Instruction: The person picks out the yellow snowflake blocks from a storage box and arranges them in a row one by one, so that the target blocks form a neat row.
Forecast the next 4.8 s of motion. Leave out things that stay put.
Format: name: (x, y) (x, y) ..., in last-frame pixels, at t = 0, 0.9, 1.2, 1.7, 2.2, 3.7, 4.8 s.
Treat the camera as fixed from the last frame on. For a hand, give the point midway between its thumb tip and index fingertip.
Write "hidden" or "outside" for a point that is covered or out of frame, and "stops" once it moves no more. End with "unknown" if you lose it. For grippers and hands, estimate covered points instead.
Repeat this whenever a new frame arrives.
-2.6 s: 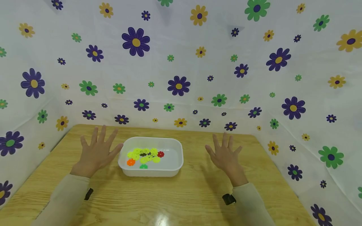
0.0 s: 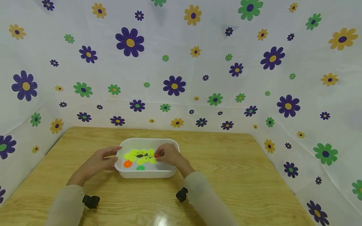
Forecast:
yellow snowflake block: (153, 161) (153, 161) (153, 160) (153, 163) (155, 161) (184, 151) (195, 159)
right hand: (157, 156) (154, 159) (154, 160) (154, 159) (156, 157) (185, 147) (197, 156)

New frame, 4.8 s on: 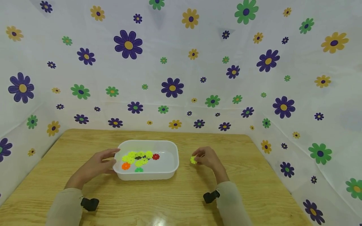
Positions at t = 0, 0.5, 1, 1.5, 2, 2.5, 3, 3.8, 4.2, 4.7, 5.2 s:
right hand: (195, 157) (195, 159) (196, 161) (196, 162) (195, 162) (195, 161) (186, 151) (161, 150) (153, 155) (147, 158) (146, 159)

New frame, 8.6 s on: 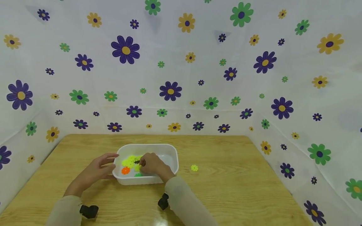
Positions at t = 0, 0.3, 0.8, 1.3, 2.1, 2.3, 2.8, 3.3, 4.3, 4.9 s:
yellow snowflake block: hidden hidden hidden hidden hidden hidden hidden (143, 158) (203, 166) (203, 166)
right hand: (144, 166) (143, 167) (143, 166) (144, 166) (145, 166) (144, 165) (144, 166) (147, 157) (204, 163) (204, 164)

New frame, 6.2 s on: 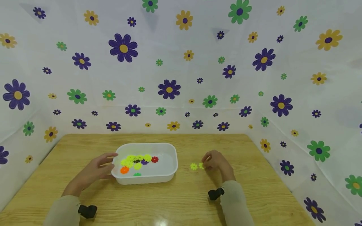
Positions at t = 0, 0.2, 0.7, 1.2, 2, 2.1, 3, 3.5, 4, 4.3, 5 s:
right hand: (203, 162) (202, 158) (184, 150) (157, 153) (148, 155) (148, 156) (150, 159) (150, 160) (151, 161) (152, 159) (153, 155)

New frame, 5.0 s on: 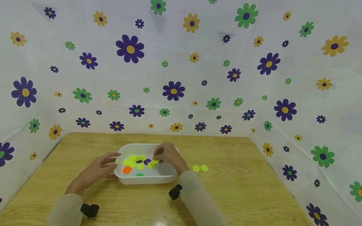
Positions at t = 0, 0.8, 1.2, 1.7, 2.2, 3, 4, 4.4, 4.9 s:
yellow snowflake block: (156, 161) (168, 156) (181, 158) (194, 162) (203, 163) (212, 164) (213, 167) stops
right hand: (156, 156) (169, 152) (182, 154) (195, 159) (204, 160) (213, 161) stops

